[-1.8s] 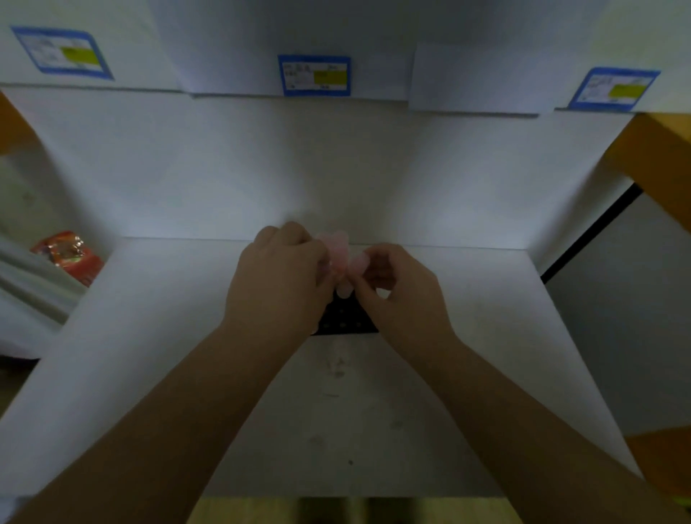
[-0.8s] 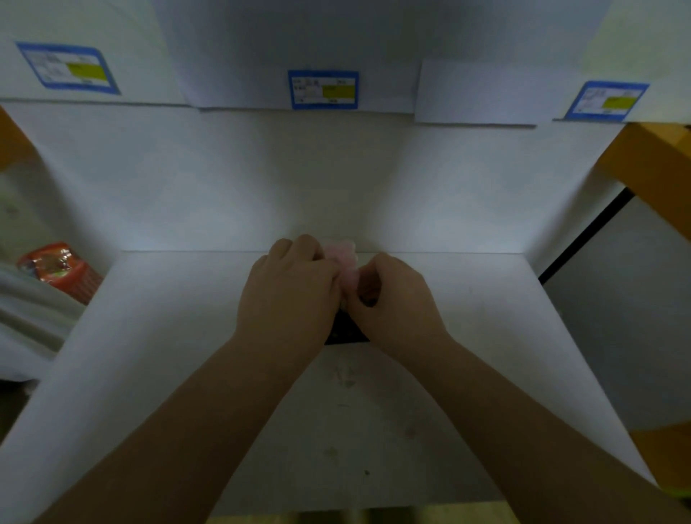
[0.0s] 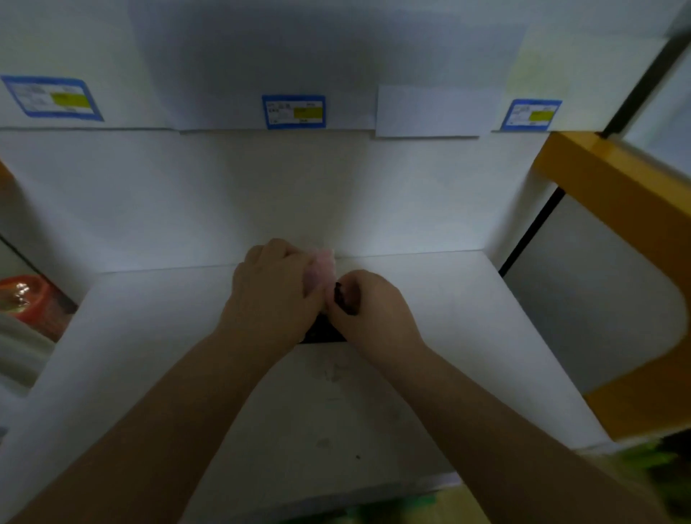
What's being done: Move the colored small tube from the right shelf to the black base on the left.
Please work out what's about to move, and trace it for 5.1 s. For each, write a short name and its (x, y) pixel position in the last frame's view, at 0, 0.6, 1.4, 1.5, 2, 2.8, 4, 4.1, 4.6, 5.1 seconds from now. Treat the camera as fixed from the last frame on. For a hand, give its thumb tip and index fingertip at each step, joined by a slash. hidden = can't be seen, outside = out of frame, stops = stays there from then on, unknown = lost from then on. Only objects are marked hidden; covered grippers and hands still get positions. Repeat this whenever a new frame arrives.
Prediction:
blue tube with white cap: hidden hidden hidden hidden (613, 281) (613, 281) (658, 311) (660, 328) (650, 481) (483, 472)
left hand: (317, 284)/(317, 262) (560, 408)/(546, 351) outside outside outside outside outside outside outside outside
right hand: (327, 293)/(341, 304) (552, 415)/(547, 377) outside outside outside outside outside outside outside outside

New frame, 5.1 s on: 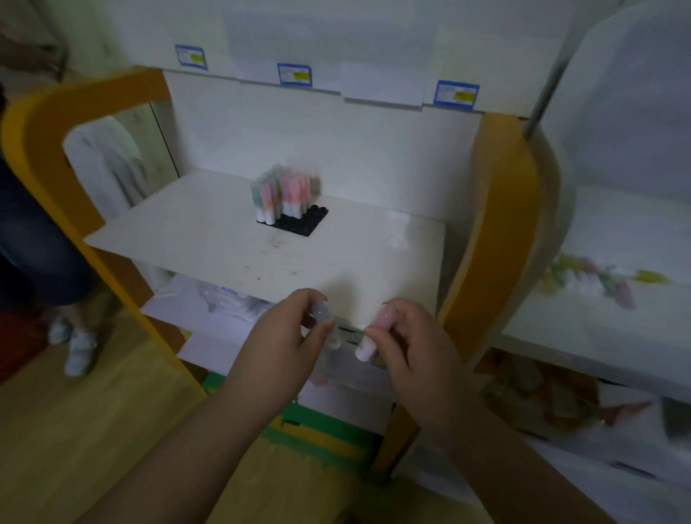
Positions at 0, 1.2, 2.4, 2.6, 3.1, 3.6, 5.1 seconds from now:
blue tube with white cap: (325, 320) (300, 211) (301, 219) hidden hidden hidden hidden
pink tube with white cap: (375, 332) (301, 195) (289, 200) (288, 199) hidden hidden hidden
left hand: (332, 316)/(331, 315) (281, 191)/(277, 189) (270, 197)/(272, 191) (268, 191)/(271, 192) (279, 188)/(289, 173) (371, 297)/(394, 275) (642, 309)/(644, 286)
right hand: (372, 327)/(377, 333) (303, 194)/(301, 187) (288, 198)/(294, 200) (288, 199)/(294, 200) (295, 208)/(314, 200) (388, 330)/(405, 312) outside

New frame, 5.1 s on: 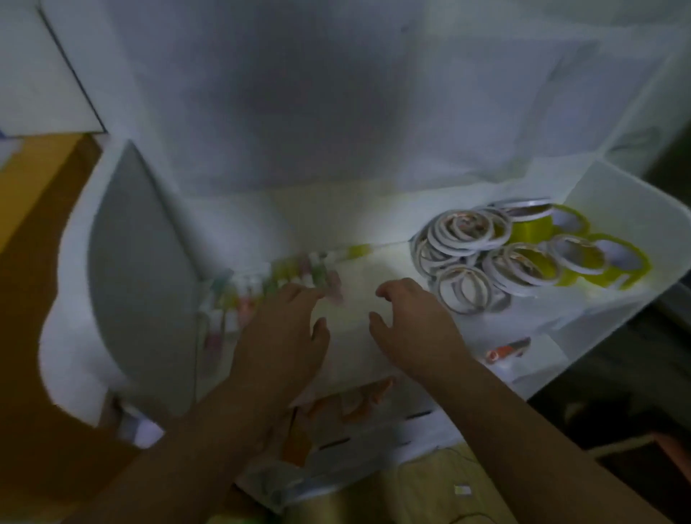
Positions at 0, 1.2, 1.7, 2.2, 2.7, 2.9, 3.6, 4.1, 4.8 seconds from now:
purple tube with white cap: (334, 283) (419, 278) (406, 287) (389, 294) (406, 277) (400, 280) (383, 294) (260, 489) outside
green tube with white cap: (318, 271) hidden (339, 279) (349, 307) (364, 294) (365, 287) (329, 316) outside outside
left hand: (324, 320)/(322, 291) (340, 282)/(325, 269) (340, 293)/(320, 264) (350, 321)/(337, 312) (370, 304)/(353, 300) (373, 293)/(353, 287) (328, 328)/(318, 314) outside outside
right hand: (370, 310)/(377, 287) (422, 285)/(432, 284) (408, 293)/(422, 294) (392, 299)/(409, 300) (411, 284)/(422, 283) (404, 284)/(414, 283) (391, 306)/(404, 303) (256, 517)/(269, 521) outside

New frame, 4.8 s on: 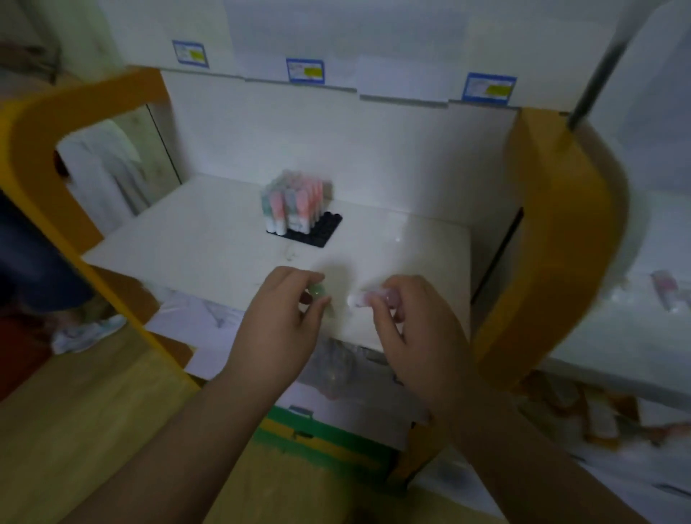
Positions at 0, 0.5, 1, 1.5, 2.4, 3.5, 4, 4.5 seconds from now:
purple tube with white cap: (374, 298) (328, 217) (301, 210) (293, 206) (282, 207) hidden hidden hidden
green tube with white cap: (317, 293) (284, 190) (278, 195) (274, 197) (273, 202) hidden hidden hidden
left hand: (324, 298)/(322, 279) (287, 202)/(283, 200) (286, 204)/(280, 205) (283, 206)/(277, 202) (278, 209)/(279, 201) (493, 427)/(515, 399) outside outside
right hand: (373, 302)/(370, 298) (331, 228)/(332, 218) (311, 212)/(314, 208) (302, 210)/(307, 208) (291, 206)/(295, 206) (595, 505)/(607, 471) outside outside

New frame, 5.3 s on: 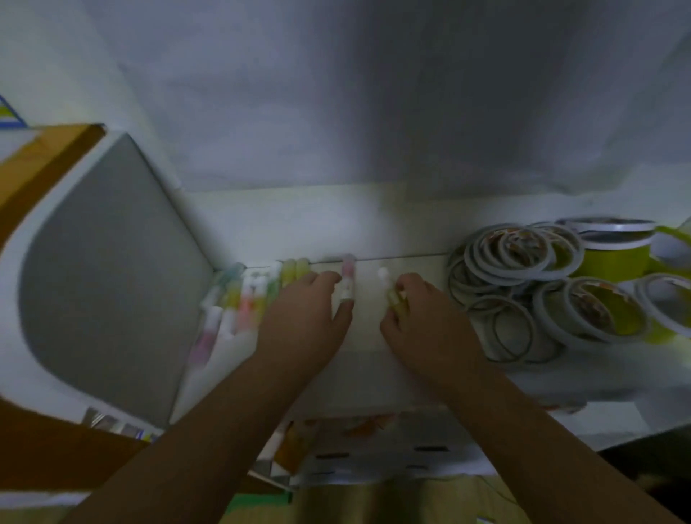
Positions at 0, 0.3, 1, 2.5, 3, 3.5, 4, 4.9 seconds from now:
yellow tube with white cap: (392, 293) (434, 310) (386, 322) outside outside outside outside outside
mauve tube with white cap: (348, 277) (337, 289) (302, 330) outside outside outside outside outside
left hand: (351, 296)/(340, 271) (360, 268)/(351, 255) (313, 337)/(314, 318) outside outside outside outside outside
right hand: (387, 308)/(393, 292) (430, 320)/(435, 312) (369, 330)/(385, 345) outside outside outside outside outside

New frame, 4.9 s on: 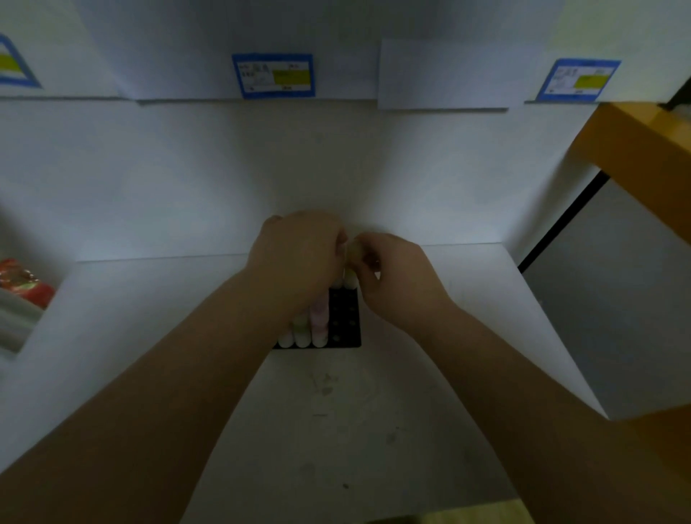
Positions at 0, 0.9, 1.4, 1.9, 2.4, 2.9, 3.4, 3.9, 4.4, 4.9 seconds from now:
yellow tube with white cap: (351, 272) (350, 256) (350, 256) hidden hidden hidden hidden hidden hidden hidden
yellow tube with white cap: (654, 265) (654, 265) (654, 265) (654, 265) (654, 265) (654, 265) (658, 258) outside outside outside
yellow tube with white cap: (647, 267) (647, 267) (647, 267) (647, 267) (647, 267) (647, 267) (647, 267) (646, 258) (681, 276) outside
left hand: (340, 251)/(336, 256) (438, 342)/(444, 296) outside outside outside outside outside outside/(685, 271) outside outside
right hand: (358, 260)/(354, 262) (456, 358)/(462, 316) outside outside outside outside outside/(679, 272) outside outside outside

